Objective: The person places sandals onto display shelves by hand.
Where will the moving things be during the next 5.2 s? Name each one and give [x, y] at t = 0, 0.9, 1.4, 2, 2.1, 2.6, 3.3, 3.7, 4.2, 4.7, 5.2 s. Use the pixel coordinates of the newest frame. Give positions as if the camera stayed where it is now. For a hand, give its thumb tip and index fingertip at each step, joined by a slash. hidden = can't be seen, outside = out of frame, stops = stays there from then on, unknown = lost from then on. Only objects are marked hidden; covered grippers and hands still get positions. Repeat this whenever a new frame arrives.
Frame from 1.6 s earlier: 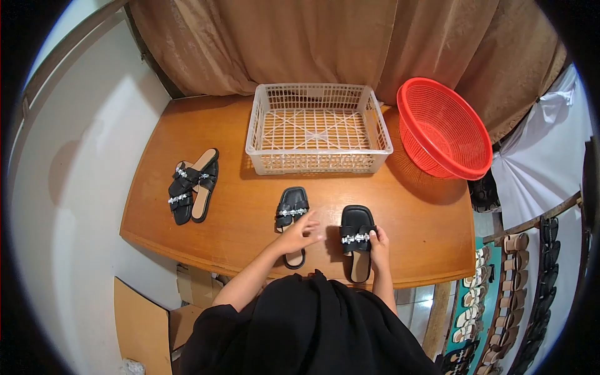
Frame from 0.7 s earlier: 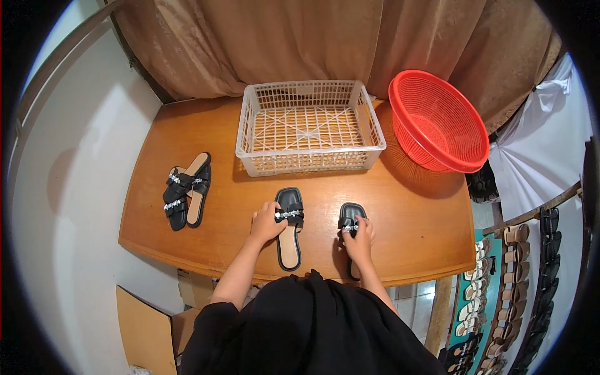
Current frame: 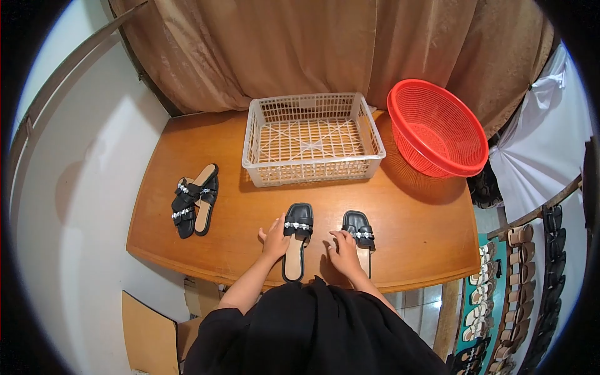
black jeweled slide sandal: [296, 240] [322, 230] [332, 232] [319, 239] [318, 240] [322, 241] [323, 232] [323, 236] [323, 239] [321, 240] [302, 236]
left hand: [288, 236]/[283, 214] [313, 226]/[297, 204] [323, 231]/[300, 203] [290, 212]/[310, 216] [291, 213]/[311, 215] [305, 218]/[316, 221] [297, 212]/[311, 213] [300, 210]/[315, 214] [301, 211]/[315, 216] [308, 214]/[319, 218] [283, 219]/[289, 218]
right hand: [331, 249]/[335, 232] [340, 228]/[346, 201] [352, 219]/[341, 218] [346, 220]/[331, 221] [347, 219]/[330, 220] [346, 220]/[331, 226] [335, 231]/[332, 232] [354, 236]/[339, 226] [340, 227]/[332, 229] [341, 222]/[331, 230] [351, 245]/[360, 222]

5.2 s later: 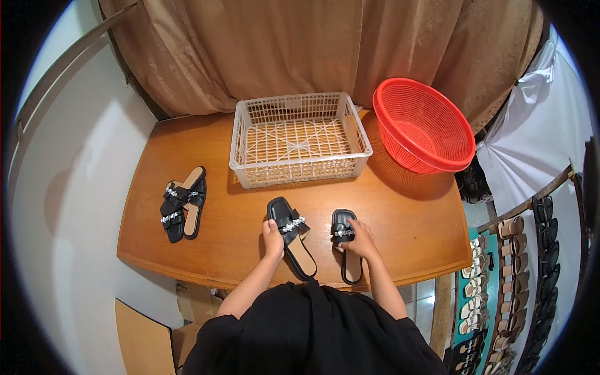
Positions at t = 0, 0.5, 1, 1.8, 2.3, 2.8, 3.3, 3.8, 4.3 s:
black jeweled slide sandal: [292, 236] [289, 244] [297, 252] [302, 256] [304, 252] [298, 252] [291, 256] [358, 309] outside
black jeweled slide sandal: [347, 244] [344, 242] [363, 242] [366, 246] [374, 241] [329, 244] [312, 250] [401, 328] outside
left hand: [272, 219]/[278, 219] [276, 245]/[262, 236] [282, 257]/[260, 246] [276, 254]/[283, 228] [282, 268]/[275, 237] [283, 268]/[275, 237] [283, 273]/[274, 242] [350, 299]/[357, 288] outside
right hand: [341, 243]/[349, 220] [340, 240]/[350, 225] [371, 234]/[391, 226] [393, 233]/[395, 233] [412, 232]/[409, 230] [357, 229]/[354, 227] [338, 232]/[336, 231] [427, 314]/[432, 315] outside

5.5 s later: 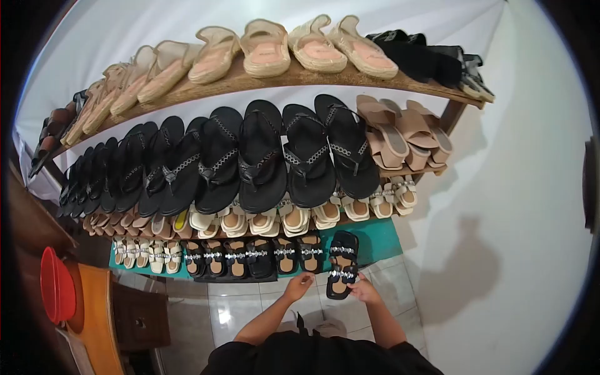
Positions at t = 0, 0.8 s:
black jeweled slide sandal: [342, 275] [334, 251]
black jeweled slide sandal: [343, 262] [332, 242]
left hand: [313, 280]/[313, 276] [296, 295]/[293, 292]
right hand: [347, 284]/[351, 270] [343, 254]/[346, 246]

